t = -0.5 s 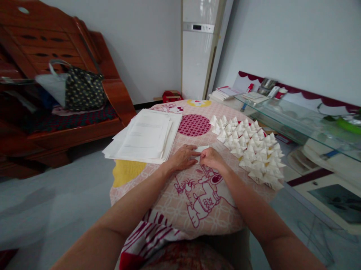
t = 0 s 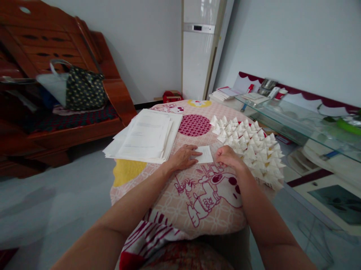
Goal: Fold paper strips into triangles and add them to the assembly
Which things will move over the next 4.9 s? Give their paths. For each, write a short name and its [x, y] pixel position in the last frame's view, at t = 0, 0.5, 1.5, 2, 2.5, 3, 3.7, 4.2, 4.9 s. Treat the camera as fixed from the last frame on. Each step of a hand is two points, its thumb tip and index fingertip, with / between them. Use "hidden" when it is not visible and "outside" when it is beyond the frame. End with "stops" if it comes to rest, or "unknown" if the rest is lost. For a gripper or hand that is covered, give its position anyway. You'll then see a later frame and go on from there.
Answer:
small folded white paper: [201, 154] [199, 153] [198, 152] [199, 153] [199, 147] [200, 152] stops
left hand: [196, 161]/[201, 154] [195, 162]/[201, 152] [184, 155]/[195, 153] [185, 154]/[195, 152] [186, 155]/[197, 151] [196, 160]/[197, 164] [191, 151]/[192, 141] stops
right hand: [216, 161]/[215, 160] [202, 162]/[202, 162] [195, 163]/[194, 163] [195, 164]/[192, 165] [206, 154]/[202, 155] [208, 160]/[207, 161] [207, 154]/[207, 146] [208, 154]/[207, 154] [208, 154]/[204, 154]

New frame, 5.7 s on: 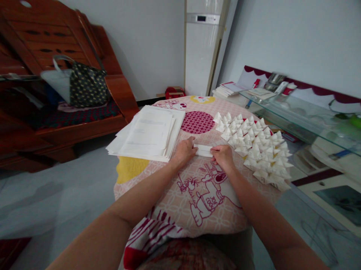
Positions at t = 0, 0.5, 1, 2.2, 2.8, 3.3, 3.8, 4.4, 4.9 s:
left hand: [195, 148]/[194, 138] [199, 149]/[204, 150] [202, 154]/[206, 150] [199, 154]/[206, 148] [190, 152]/[204, 148] [199, 154]/[207, 140] [200, 152]/[210, 142] [201, 152]/[209, 150] [198, 152]/[204, 156]
right hand: [211, 152]/[208, 151] [211, 151]/[208, 151] [206, 154]/[209, 150] [208, 156]/[208, 150] [211, 155]/[210, 146] [212, 149]/[211, 150] [207, 154]/[214, 157] [213, 143]/[211, 152] [216, 145]/[215, 144]

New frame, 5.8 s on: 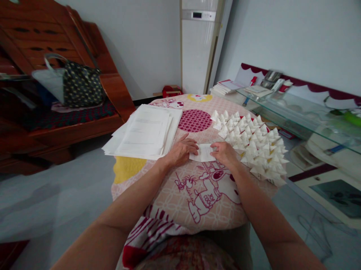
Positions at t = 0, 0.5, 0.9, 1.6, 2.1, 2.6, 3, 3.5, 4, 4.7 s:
left hand: [187, 153]/[197, 156] [190, 158]/[198, 161] [193, 157]/[196, 158] [197, 150]/[196, 151] [196, 150]/[195, 151] [195, 150]/[195, 151] [196, 150]/[195, 150] [194, 153]/[197, 145] [184, 149]/[196, 147] [193, 153]/[199, 154]
right hand: [212, 153]/[210, 147] [202, 161]/[201, 160] [203, 161]/[202, 161] [203, 161]/[203, 161] [203, 161]/[203, 161] [204, 161]/[201, 158] [204, 160]/[197, 154] [203, 161]/[197, 159] [204, 160]/[197, 157] [203, 161]/[195, 159]

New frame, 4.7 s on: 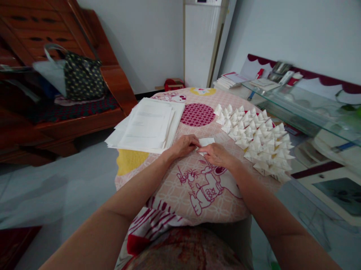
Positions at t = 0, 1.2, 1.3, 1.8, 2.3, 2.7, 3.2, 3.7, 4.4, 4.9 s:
left hand: [195, 147]/[201, 149] [198, 149]/[202, 149] [198, 150]/[202, 151] [198, 154]/[205, 158] [196, 152]/[203, 153] stops
right hand: [206, 156]/[197, 154] [215, 152]/[209, 152] [215, 153]/[211, 156] [211, 146]/[210, 147] [205, 144]/[205, 147] [205, 144]/[204, 146] [205, 143]/[203, 146] [203, 144]/[203, 146] [208, 148]/[207, 148] [214, 144]/[212, 144]

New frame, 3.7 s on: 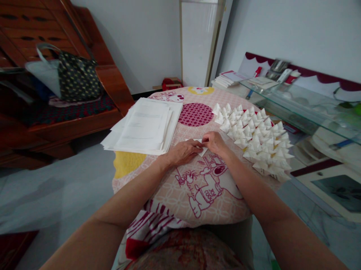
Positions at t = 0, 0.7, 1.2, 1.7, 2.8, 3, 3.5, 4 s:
right hand: [201, 144]/[202, 146] [207, 148]/[205, 148] [213, 144]/[211, 144] [210, 152]/[205, 152] [211, 140]/[206, 138] [208, 142]/[205, 141] [207, 136]/[206, 138] [204, 137]/[206, 138]

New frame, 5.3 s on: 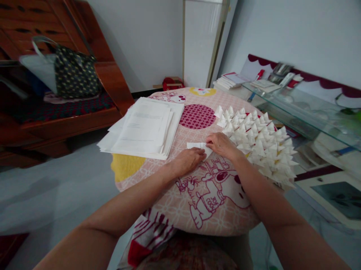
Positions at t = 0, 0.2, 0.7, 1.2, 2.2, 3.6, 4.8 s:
left hand: [201, 160]/[203, 161] [201, 160]/[203, 161] [201, 158]/[203, 161] [201, 160]/[202, 161] [202, 155]/[201, 153] [201, 158]/[202, 156] [188, 150]/[185, 152]
right hand: [207, 144]/[209, 148] [208, 143]/[207, 147] [211, 145]/[209, 147] [203, 145]/[202, 147] [204, 152]/[205, 156] [204, 148]/[206, 150] [201, 148]/[203, 148]

